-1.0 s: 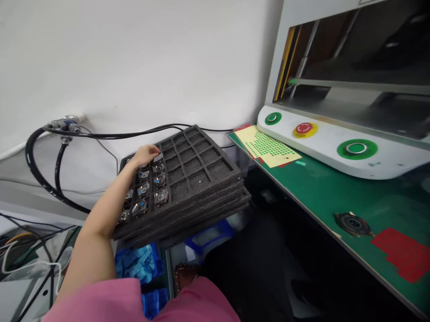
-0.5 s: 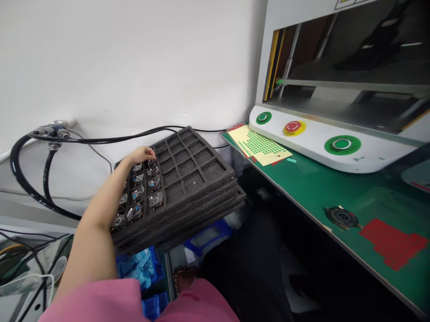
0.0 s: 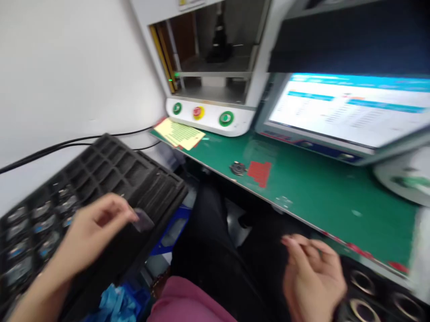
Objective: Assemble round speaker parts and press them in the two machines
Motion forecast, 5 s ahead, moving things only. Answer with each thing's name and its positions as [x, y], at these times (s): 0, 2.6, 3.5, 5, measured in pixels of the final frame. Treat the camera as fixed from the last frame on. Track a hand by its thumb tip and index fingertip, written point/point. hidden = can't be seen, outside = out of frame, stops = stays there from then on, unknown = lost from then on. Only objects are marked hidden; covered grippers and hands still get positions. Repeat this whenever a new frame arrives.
round rose-gold and black watch body: [142, 220] [234, 242] [301, 250] [287, 240]
small red sticker: [291, 238] [314, 267] [302, 261] [291, 236]
left hand: [136, 207]/[131, 212] [244, 239]/[248, 237] [304, 274]/[335, 225] [293, 241]/[300, 255]
right hand: [291, 239]/[308, 242] [317, 278]/[380, 300] [303, 254]/[332, 266] [308, 243]/[300, 230]

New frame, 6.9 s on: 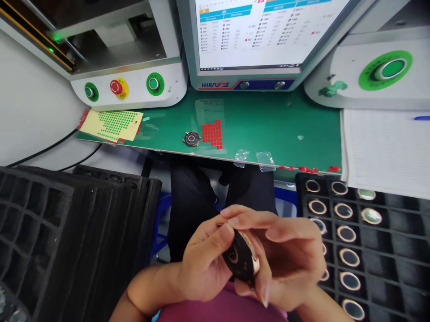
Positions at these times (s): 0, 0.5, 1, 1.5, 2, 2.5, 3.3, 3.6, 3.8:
round rose-gold and black watch body: [241, 255] [241, 249] [241, 239] [273, 188] [261, 183] [262, 197] [284, 199] [292, 159] [268, 118]
round rose-gold and black watch body: [192, 139] [192, 139] [192, 139] [192, 139] [189, 138] [187, 135] [188, 136] [197, 115] [225, 110]
left hand: [229, 217]/[256, 264] [225, 214]/[256, 254] [230, 209]/[255, 244] [224, 162]/[230, 169] [190, 143]/[193, 132] [190, 143]/[191, 134] [190, 141]/[190, 132] [209, 120]/[209, 107] [239, 114]/[238, 105]
right hand: [239, 298]/[276, 240] [243, 288]/[267, 228] [245, 273]/[261, 213] [275, 196]/[309, 164] [259, 183]/[282, 165] [263, 205]/[291, 188] [287, 215]/[316, 205] [287, 166]/[301, 153] [265, 124]/[269, 110]

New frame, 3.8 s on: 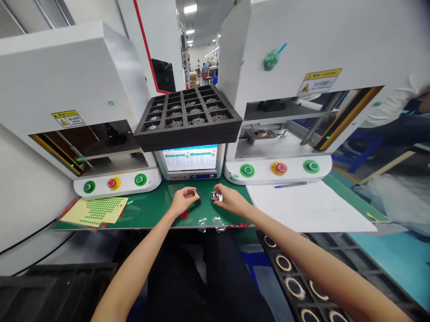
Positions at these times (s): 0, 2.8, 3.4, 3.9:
round rose-gold and black watch body: [191, 193] [198, 201] stops
round rose-gold and black watch body: [261, 133] hidden [258, 201] [258, 200]

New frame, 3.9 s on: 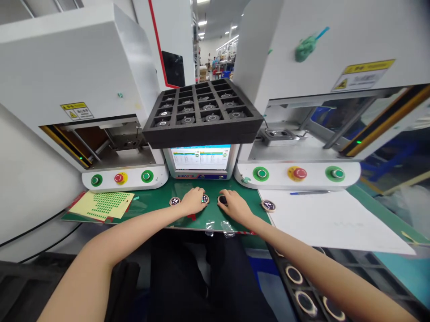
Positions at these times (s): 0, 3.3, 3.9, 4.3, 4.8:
round rose-gold and black watch body: [223, 199] hidden [274, 136] stops
round rose-gold and black watch body: [204, 199] hidden [128, 146] stops
round rose-gold and black watch body: [175, 202] [175, 202] [175, 204] [170, 197] [192, 244]
right hand: [218, 203]/[218, 196] [269, 143]/[272, 146] [200, 183]/[204, 184] [198, 181]/[202, 180] [200, 245]/[202, 241]

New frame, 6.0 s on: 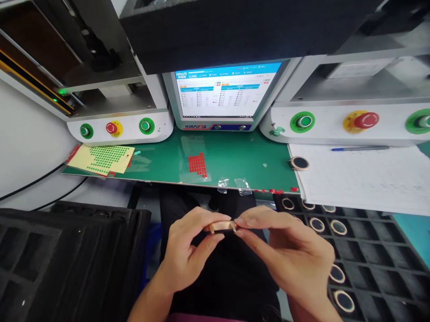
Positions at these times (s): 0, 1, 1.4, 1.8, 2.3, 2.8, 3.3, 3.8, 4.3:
round rose-gold and black watch body: [222, 227] [172, 158] [174, 161] stops
round rose-gold and black watch body: [300, 163] [302, 159] [286, 163] [252, 230] [244, 235] [249, 245] [245, 242] [244, 237] [202, 204]
left hand: [222, 233]/[232, 222] [173, 160]/[174, 154] [197, 176]/[199, 171] [254, 216]/[261, 221] [252, 240]/[258, 230] [257, 253]/[265, 239] [251, 249]/[260, 238] [247, 242]/[259, 228] [203, 197]/[205, 200]
right hand: [237, 230]/[245, 226] [291, 157]/[312, 146] [278, 164]/[295, 146] [278, 249]/[288, 194] [270, 242]/[302, 233] [270, 247]/[283, 233] [266, 242]/[290, 230] [271, 243]/[293, 241] [253, 197]/[265, 182]

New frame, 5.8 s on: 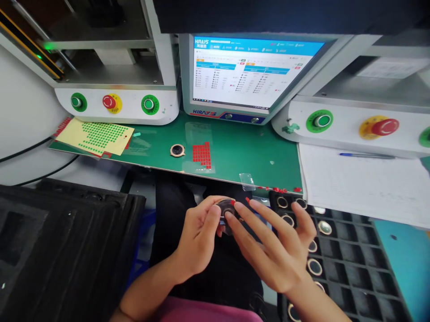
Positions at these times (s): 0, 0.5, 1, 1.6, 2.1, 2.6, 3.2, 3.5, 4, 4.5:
round rose-gold and black watch body: [177, 150] [177, 150] [177, 150] [177, 150] [177, 150] [177, 150] [194, 176] [210, 208] [211, 203] [230, 207]
round rose-gold and black watch body: [227, 213] [225, 207] [277, 234] [405, 245] [373, 245] [344, 246] stops
clear protective film: [247, 182] [247, 182] [247, 182] [247, 182] [247, 182] [247, 182] [247, 182] [247, 182] [246, 179] [265, 216]
left hand: [222, 201]/[239, 205] [222, 197]/[231, 200] [265, 214]/[262, 225] [236, 198]/[223, 195] [220, 195]/[211, 193] [179, 162]/[180, 159] [194, 169]/[201, 168] [217, 204]/[221, 199] [217, 200]/[218, 201] [231, 203]/[240, 202]
right hand: [236, 224]/[226, 218] [238, 234]/[235, 225] [271, 234]/[279, 233] [329, 238]/[334, 238] [325, 230]/[333, 233] unknown

